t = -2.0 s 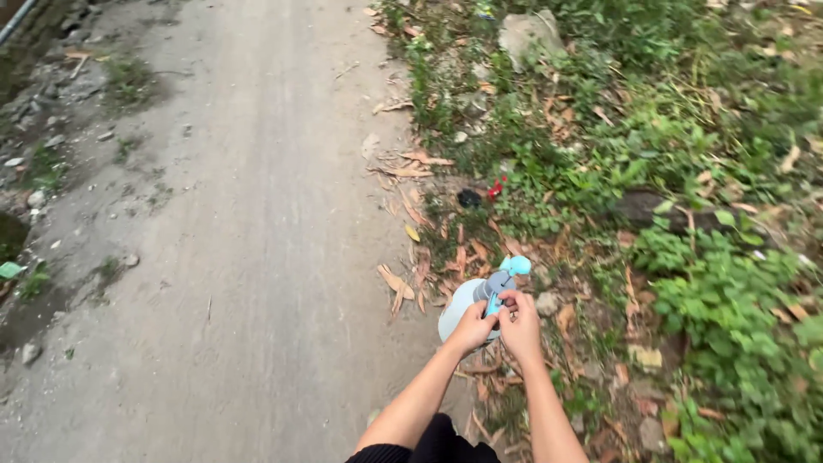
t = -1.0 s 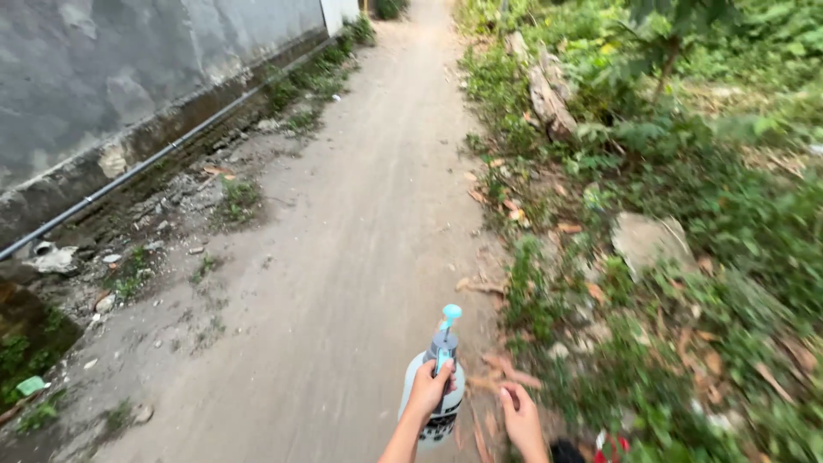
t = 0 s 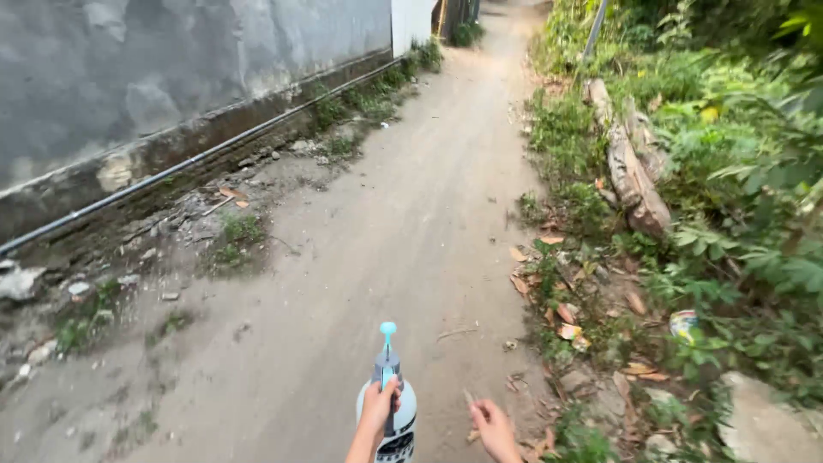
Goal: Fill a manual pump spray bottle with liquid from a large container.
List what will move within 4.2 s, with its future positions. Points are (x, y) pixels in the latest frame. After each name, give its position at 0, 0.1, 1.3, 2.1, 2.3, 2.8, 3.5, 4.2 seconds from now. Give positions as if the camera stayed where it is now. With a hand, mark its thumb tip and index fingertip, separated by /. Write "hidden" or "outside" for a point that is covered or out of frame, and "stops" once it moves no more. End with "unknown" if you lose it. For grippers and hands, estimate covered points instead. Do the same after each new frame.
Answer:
white pump spray bottle with gray and turquoise head: (388, 412) (387, 371) (442, 189) (437, 127) (438, 117) (432, 104) (449, 83) (450, 69)
left hand: (395, 372)/(397, 385) (393, 335)/(396, 346) (442, 171)/(444, 177) (437, 116)/(438, 121) (436, 105)/(437, 110) (431, 93)/(432, 98) (448, 76)/(449, 79) (450, 65)/(451, 68)
right hand: (471, 399)/(469, 402) (471, 372)/(468, 373) (480, 185)/(479, 186) (478, 133)/(481, 135) (471, 121)/(475, 122) (455, 98)/(457, 101) (468, 87)/(470, 90) (470, 81)/(472, 84)

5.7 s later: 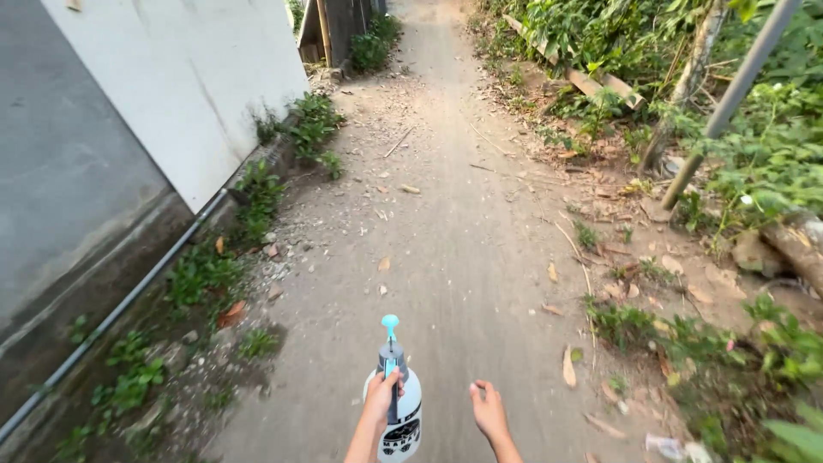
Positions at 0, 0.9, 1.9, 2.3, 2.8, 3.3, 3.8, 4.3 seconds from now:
white pump spray bottle with gray and turquoise head: (395, 406) (407, 212) (395, 124) (382, 106) (383, 82) (370, 66) (358, 58) (356, 54)
left hand: (396, 369)/(401, 378) (405, 200)/(408, 206) (387, 116)/(390, 118) (379, 97)/(382, 100) (379, 74)/(381, 77) (366, 61)/(368, 63) (355, 53)/(357, 55) (352, 51)/(354, 52)
right hand: (473, 387)/(479, 383) (448, 207)/(451, 210) (423, 124)/(425, 128) (410, 104)/(412, 108) (405, 92)/(407, 94) (388, 71)/(389, 74) (374, 60)/(376, 63) (372, 63)/(374, 67)

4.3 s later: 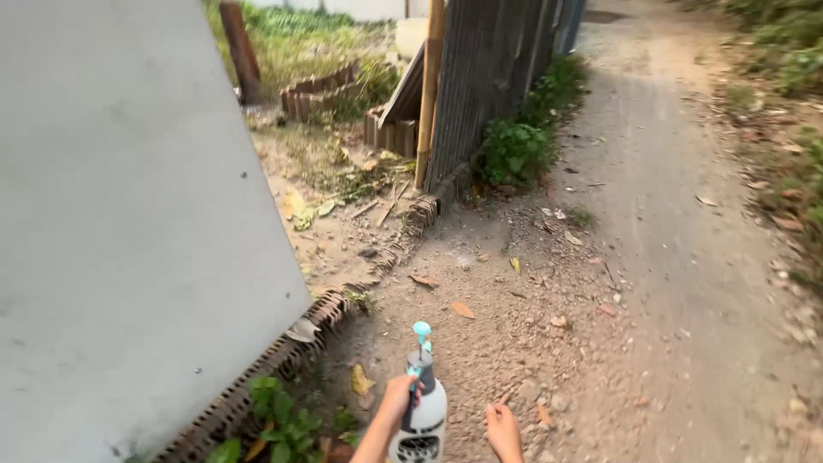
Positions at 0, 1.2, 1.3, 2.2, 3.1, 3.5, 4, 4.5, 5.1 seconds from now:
white pump spray bottle with gray and turquoise head: (419, 412) (366, 207) (368, 206) (357, 139) (321, 85) (351, 86) (320, 83) (269, 80) (219, 59)
left hand: (413, 381)/(420, 391) (365, 195)/(370, 200) (366, 194)/(371, 199) (349, 132)/(354, 135) (324, 76)/(324, 86) (345, 58)/(345, 65) (318, 56)/(313, 63) (249, 42)/(245, 50) (209, 26)/(202, 36)
right hand: (488, 409)/(491, 413) (397, 210)/(401, 213) (398, 204)/(403, 207) (376, 154)/(378, 158) (333, 94)/(344, 94) (360, 106)/(361, 120) (326, 105)/(329, 107) (284, 119)/(277, 114) (222, 85)/(241, 90)

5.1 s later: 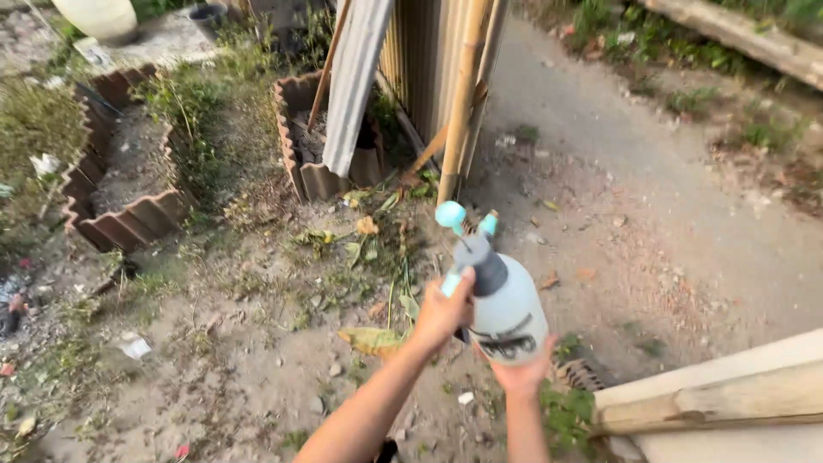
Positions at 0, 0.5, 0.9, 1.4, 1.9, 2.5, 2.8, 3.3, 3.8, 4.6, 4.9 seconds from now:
white pump spray bottle with gray and turquoise head: (498, 304) (623, 436) outside outside outside outside outside outside outside outside outside
left hand: (468, 270)/(467, 299) (605, 441)/outside outside outside outside outside outside outside outside outside outside
right hand: (558, 335)/(520, 309) (676, 462)/(612, 415) outside/(522, 452) outside outside outside outside unknown

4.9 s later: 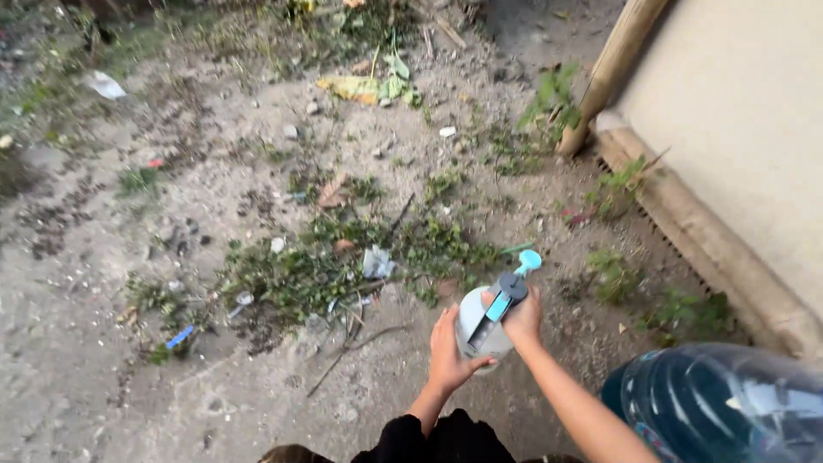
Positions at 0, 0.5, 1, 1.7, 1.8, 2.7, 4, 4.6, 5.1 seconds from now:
white pump spray bottle with gray and turquoise head: (487, 322) (478, 364) (481, 359) (503, 383) (506, 381) (528, 363) (485, 331) (482, 342) (485, 354)
left hand: (494, 364)/(453, 307) (496, 392)/(450, 342) (484, 386)/(457, 327) (504, 419)/(513, 358) (511, 418)/(519, 357) (500, 414)/(479, 347) (459, 361)/(461, 295) (486, 368)/(475, 311) (493, 377)/(486, 321)
right hand: (482, 299)/(504, 287) (472, 355)/(490, 333) (501, 363)/(508, 339) (532, 315)/(521, 310) (514, 326)/(518, 323) (534, 367)/(549, 345) (496, 333)/(506, 320) (518, 353)/(519, 323) (470, 337)/(470, 330)

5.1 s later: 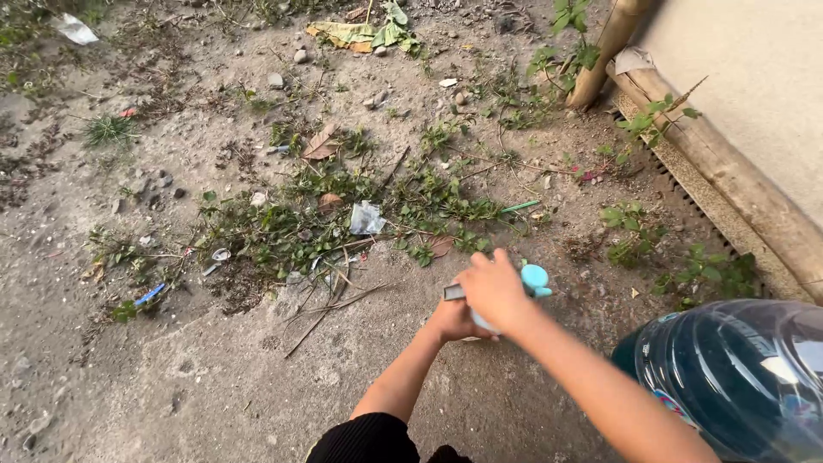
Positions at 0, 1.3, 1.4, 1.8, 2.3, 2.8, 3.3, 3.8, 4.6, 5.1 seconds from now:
left hand: (494, 338)/(487, 277) (484, 336)/(460, 262) (481, 337)/(454, 264) (480, 329)/(435, 267) (489, 306)/(471, 228) (452, 285)/(429, 245) (487, 328)/(469, 263) (493, 327)/(455, 261) (427, 300)/(423, 271) (458, 256)/(473, 250)
right hand: (469, 291)/(469, 285) (512, 242)/(509, 256) (476, 253)/(484, 263) (509, 261)/(492, 259) (509, 338)/(515, 269) (476, 326)/(524, 271) (487, 326)/(518, 282) (528, 239)/(530, 239) (465, 277)/(469, 279) (477, 314)/(482, 300)

